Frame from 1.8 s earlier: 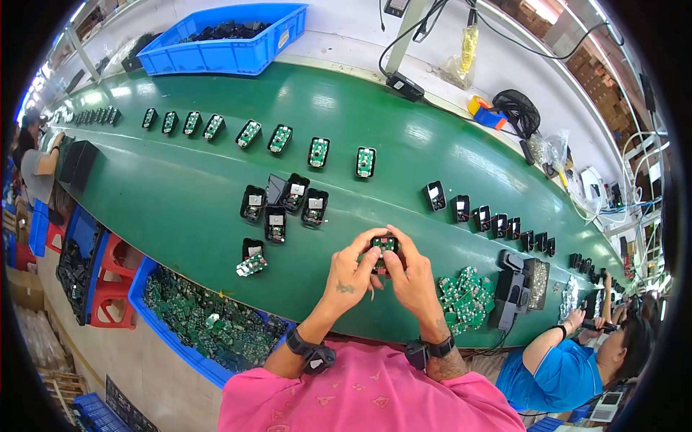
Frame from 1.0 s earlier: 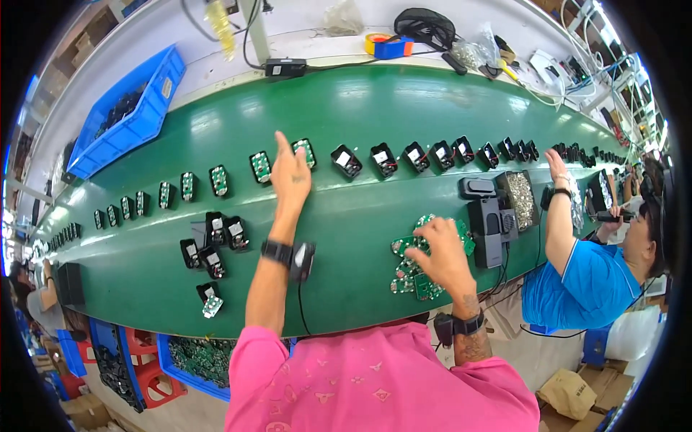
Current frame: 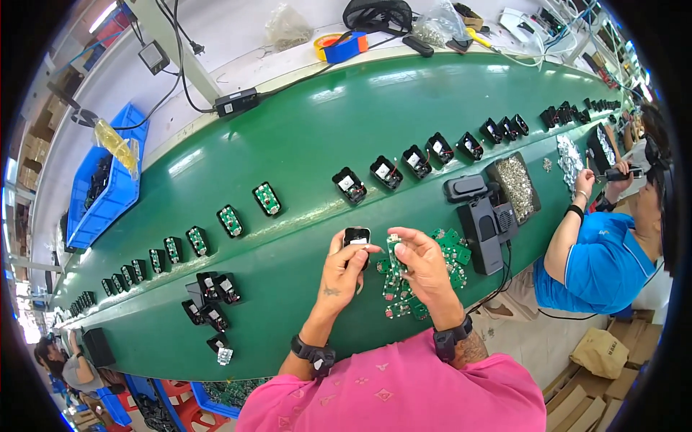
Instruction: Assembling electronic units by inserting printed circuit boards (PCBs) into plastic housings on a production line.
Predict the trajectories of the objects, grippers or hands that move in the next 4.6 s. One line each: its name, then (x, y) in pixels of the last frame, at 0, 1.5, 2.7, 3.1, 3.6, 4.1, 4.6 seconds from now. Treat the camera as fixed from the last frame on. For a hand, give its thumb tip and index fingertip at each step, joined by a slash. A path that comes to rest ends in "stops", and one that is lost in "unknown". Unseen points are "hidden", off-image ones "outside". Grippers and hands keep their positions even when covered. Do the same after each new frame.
black plastic housing: (356, 240) (356, 257) (355, 251) (358, 253) (357, 253) (354, 260) (348, 261)
green circuit board: (394, 249) (365, 265) (360, 265) (362, 266) (360, 267) (356, 263) (365, 259)
left hand: (363, 250)/(373, 249) (358, 269)/(350, 235) (352, 268)/(346, 233) (353, 271)/(352, 240) (354, 272)/(350, 242) (364, 278)/(349, 237) (356, 276)/(350, 242)
right hand: (398, 242)/(391, 231) (376, 271)/(374, 250) (369, 271)/(373, 269) (372, 273)/(379, 271) (370, 270)/(378, 271) (367, 254)/(373, 253) (369, 258)/(377, 270)

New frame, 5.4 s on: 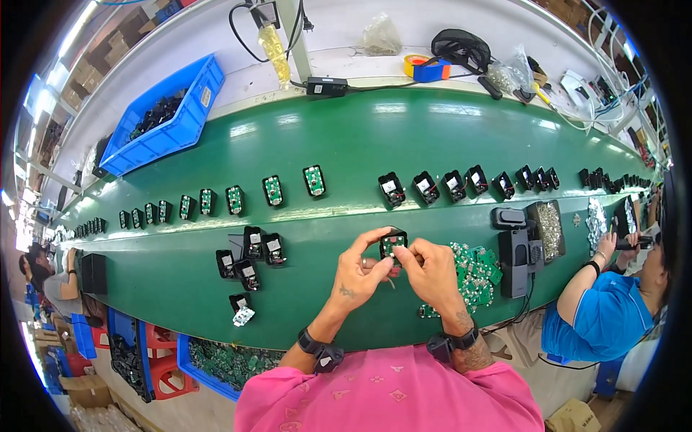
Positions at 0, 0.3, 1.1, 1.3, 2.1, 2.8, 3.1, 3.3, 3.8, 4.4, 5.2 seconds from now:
black plastic housing: (394, 245) (390, 245) (391, 248) (390, 250) (343, 184) stops
black plastic housing: (391, 189) (391, 189) (391, 189) (391, 189) (391, 189) (391, 214) (405, 252) (408, 258) (394, 259) (402, 258) (411, 250)
green circuit board: (393, 247) (390, 246) (391, 250) (390, 251) (343, 184) stops
green circuit board: hidden hidden hidden hidden hidden (473, 282) (471, 269) (455, 266) (416, 281) (406, 263) (407, 259)
left hand: (387, 257)/(386, 229) (384, 247)/(383, 230) (385, 248)/(387, 231) (384, 248)/(386, 231) (342, 182)/(325, 163) (379, 223)/(380, 198) (394, 263)/(403, 264) (401, 269)/(410, 266) (393, 268)/(404, 261) (400, 274)/(403, 245) (406, 266)/(403, 236)
right hand: (398, 250)/(410, 261) (398, 248)/(399, 230) (399, 251)/(397, 227) (398, 249)/(396, 226) (437, 331)/(452, 300) (472, 289)/(473, 280) (463, 274)/(464, 263) (449, 277)/(453, 255) (427, 279)/(430, 266) (414, 267)/(419, 253) (418, 266)/(420, 261)

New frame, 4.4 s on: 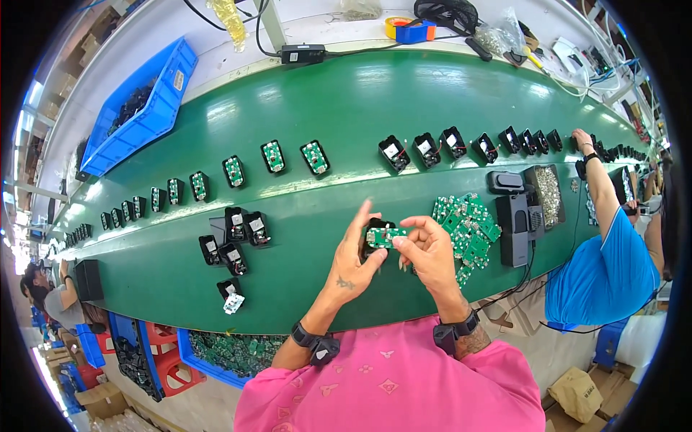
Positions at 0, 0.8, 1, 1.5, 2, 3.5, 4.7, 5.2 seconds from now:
black plastic housing: (377, 234) (386, 225) (388, 216) (397, 219) (403, 220) (405, 214) (405, 216) (407, 222)
green circuit board: (386, 237) (387, 232) (389, 230) (392, 235) (403, 239) (406, 223) (410, 231) (406, 225)
left hand: (380, 249)/(381, 218) (386, 241)/(381, 208) (380, 237)/(377, 204) (388, 242)/(392, 208) (394, 245)/(409, 217) (399, 232)/(394, 204) (394, 234)/(398, 202) (399, 225)/(394, 206)
right hand: (396, 240)/(400, 225) (399, 240)/(400, 234) (396, 241)/(399, 240) (403, 246)/(406, 246) (411, 246)/(413, 251) (415, 228)/(412, 219) (418, 228)/(425, 236) (415, 222)/(414, 206)

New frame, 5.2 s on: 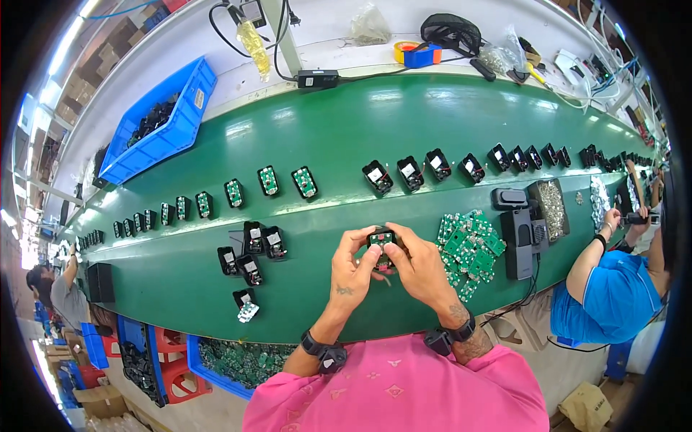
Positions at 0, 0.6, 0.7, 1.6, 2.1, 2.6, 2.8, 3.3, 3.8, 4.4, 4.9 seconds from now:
black plastic housing: (381, 244) (387, 240) (387, 239) (338, 172) stops
black plastic housing: (377, 177) (377, 177) (377, 177) (377, 177) (376, 179) (399, 222) (405, 224) (417, 229) (421, 231) (422, 216) (435, 219)
green circuit board: (381, 247) (387, 244) (387, 243) (338, 171) stops
green circuit board: hidden hidden hidden hidden (473, 238) (457, 233) (423, 236) (411, 240) (411, 239) (420, 232) (426, 238)
left hand: (376, 247)/(372, 229) (379, 241)/(378, 228) (380, 241)/(378, 228) (336, 174)/(328, 161) (388, 192)/(366, 159) (399, 231)/(402, 230) (407, 238)/(411, 234) (416, 252)/(408, 212) (415, 246)/(414, 218) (413, 238)/(410, 210) (419, 243)/(432, 216)
right hand: (390, 245)/(392, 228) (394, 244)/(391, 218) (395, 244)/(391, 218) (456, 234)/(468, 212) (462, 245)/(476, 220) (456, 230)/(453, 227) (432, 227)/(430, 226) (420, 238)/(420, 241) (422, 240)/(422, 231) (430, 241)/(433, 240) (431, 246)/(435, 247)

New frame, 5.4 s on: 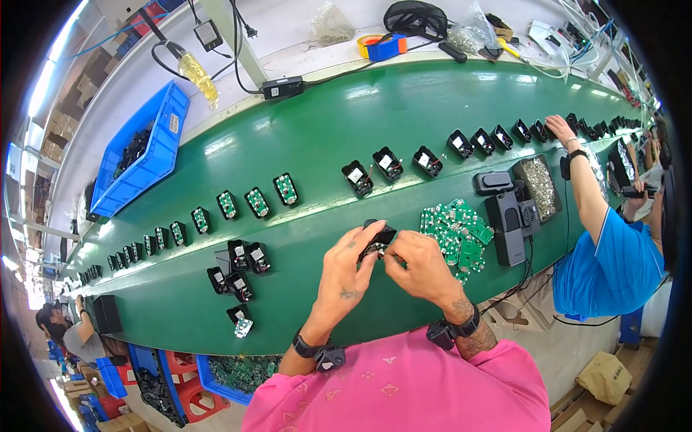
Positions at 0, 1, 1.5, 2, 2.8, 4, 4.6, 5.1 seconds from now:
black plastic housing: (379, 234) (375, 234) (384, 236) (390, 236) (382, 236) (355, 179) (383, 213) (409, 227)
green circuit board: (376, 248) (378, 247) (392, 246) (393, 257) (386, 238) (337, 174) stops
black plastic housing: (357, 178) (357, 178) (357, 178) (357, 178) (357, 178) (357, 178) (387, 212) (412, 226)
green circuit board: hidden hidden hidden hidden hidden hidden (448, 209) (428, 217)
left hand: (373, 254)/(381, 222) (370, 250)/(368, 219) (384, 259)/(377, 223) (377, 251)/(379, 222) (377, 239)/(375, 221) (344, 185)/(311, 160) (394, 230)/(390, 208) (425, 246)/(424, 224)
right hand: (389, 257)/(396, 257) (388, 253)/(393, 251) (394, 248)/(394, 253) (393, 250)/(402, 265) (391, 236)/(386, 215) (442, 230)/(455, 220) (456, 220)/(449, 225) (434, 233)/(429, 226)

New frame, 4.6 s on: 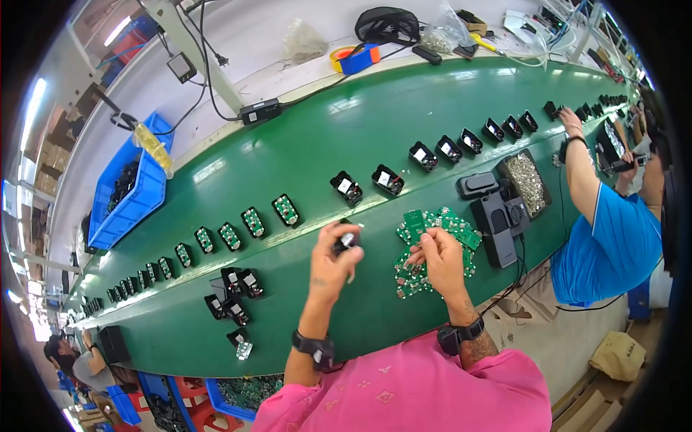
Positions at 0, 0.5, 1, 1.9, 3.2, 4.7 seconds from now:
black plastic housing: (346, 238) (372, 250) (375, 252) (381, 251) (393, 258) (386, 242)
black plastic housing: (346, 238) (372, 250) (375, 252) (381, 252) (394, 258) (386, 242)
green circuit board: (415, 225) (395, 236) (391, 239) (384, 260) (404, 265) (394, 251)
left hand: (359, 252)/(354, 231) (392, 265)/(388, 245) (394, 264)/(371, 230) (390, 264)/(377, 236) (396, 268)/(388, 241) (388, 259)/(375, 226)
right hand: (424, 235)/(418, 241) (402, 251)/(398, 244) (400, 255)/(398, 247) (399, 259)/(396, 248) (413, 261)/(410, 251) (407, 257)/(408, 254)

